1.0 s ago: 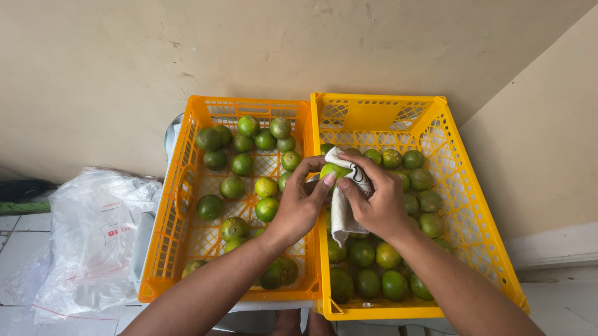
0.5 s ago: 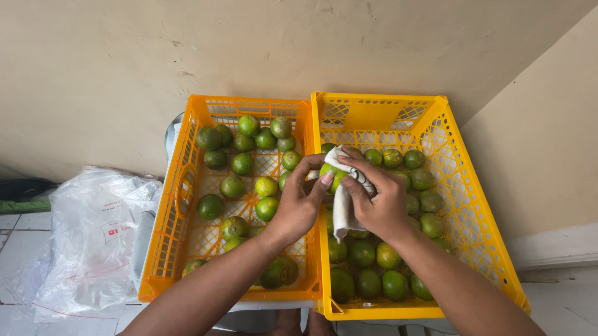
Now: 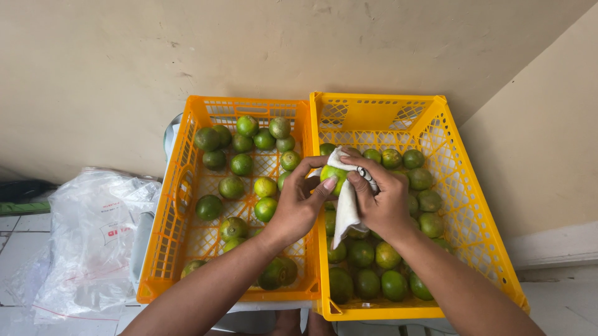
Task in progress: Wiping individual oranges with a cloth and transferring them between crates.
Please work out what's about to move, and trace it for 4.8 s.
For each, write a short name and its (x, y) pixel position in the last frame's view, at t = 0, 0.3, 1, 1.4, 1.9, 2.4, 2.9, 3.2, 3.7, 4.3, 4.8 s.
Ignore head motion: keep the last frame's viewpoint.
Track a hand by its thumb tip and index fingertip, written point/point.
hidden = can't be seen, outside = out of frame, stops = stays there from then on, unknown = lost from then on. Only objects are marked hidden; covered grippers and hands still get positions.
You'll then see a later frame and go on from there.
right hand: (350, 169)/(341, 160) (340, 176)/(338, 158) (344, 176)/(340, 161) (349, 172)/(342, 162) (336, 178)/(335, 159) (343, 174)/(338, 161) (338, 179)/(338, 162) (349, 171)/(338, 163) (344, 174)/(337, 163) (353, 168)/(341, 161) (335, 181)/(335, 162)

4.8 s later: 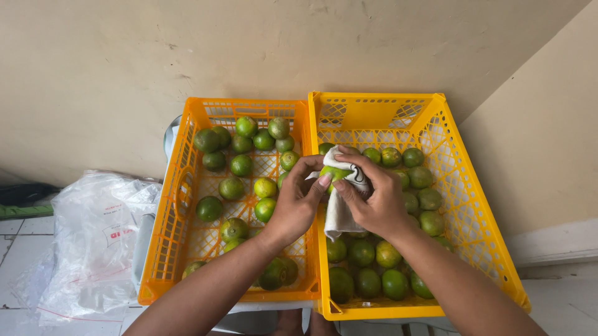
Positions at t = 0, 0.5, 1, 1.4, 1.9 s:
left hand: (325, 174)/(329, 160) (322, 171)/(332, 161) (313, 165)/(329, 158) (319, 170)/(327, 157) (310, 162)/(329, 163)
right hand: (334, 180)/(335, 161) (344, 176)/(340, 163) (345, 175)/(342, 160) (338, 180)/(341, 158) (349, 173)/(346, 159)

